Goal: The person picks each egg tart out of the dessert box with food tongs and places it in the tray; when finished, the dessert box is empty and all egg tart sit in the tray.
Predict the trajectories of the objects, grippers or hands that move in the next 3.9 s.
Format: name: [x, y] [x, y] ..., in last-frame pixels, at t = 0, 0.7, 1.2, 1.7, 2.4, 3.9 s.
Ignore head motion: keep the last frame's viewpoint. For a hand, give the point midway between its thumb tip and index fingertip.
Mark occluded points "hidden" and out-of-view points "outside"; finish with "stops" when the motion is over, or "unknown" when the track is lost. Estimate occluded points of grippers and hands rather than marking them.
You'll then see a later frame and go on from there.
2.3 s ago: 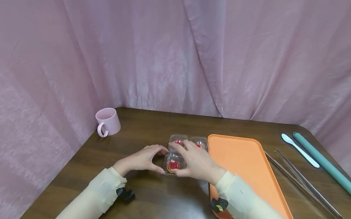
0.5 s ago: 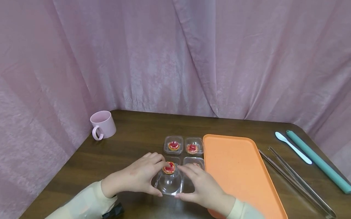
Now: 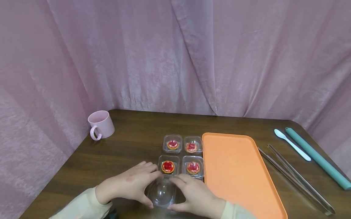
clear plastic dome lid: [163, 192] [161, 195] [159, 199] stops
left hand: [156, 192] [157, 191] [164, 173] [175, 162] [181, 165] [183, 167]
right hand: [167, 192] [167, 193] [177, 173] [185, 163] stops

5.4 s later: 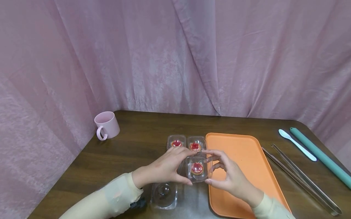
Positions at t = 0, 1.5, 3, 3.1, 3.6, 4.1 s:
clear plastic dome lid: [198, 168] [195, 192] stops
left hand: [193, 167] [187, 190] [171, 151] [169, 148] [166, 138] [167, 142]
right hand: [203, 165] [199, 192] [200, 170] [199, 166] [187, 147] [175, 139]

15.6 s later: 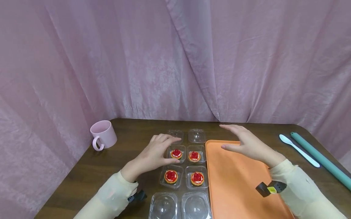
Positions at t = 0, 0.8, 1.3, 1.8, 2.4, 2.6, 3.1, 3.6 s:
metal food tongs: hidden [301, 186] [301, 186] [302, 183] [302, 183] [302, 183] [304, 178] [301, 170]
left hand: [178, 150] [185, 170] [186, 172] [188, 174] stops
right hand: [218, 135] [261, 162] [281, 169] [290, 173] [292, 175] [292, 176] [295, 173] [293, 166]

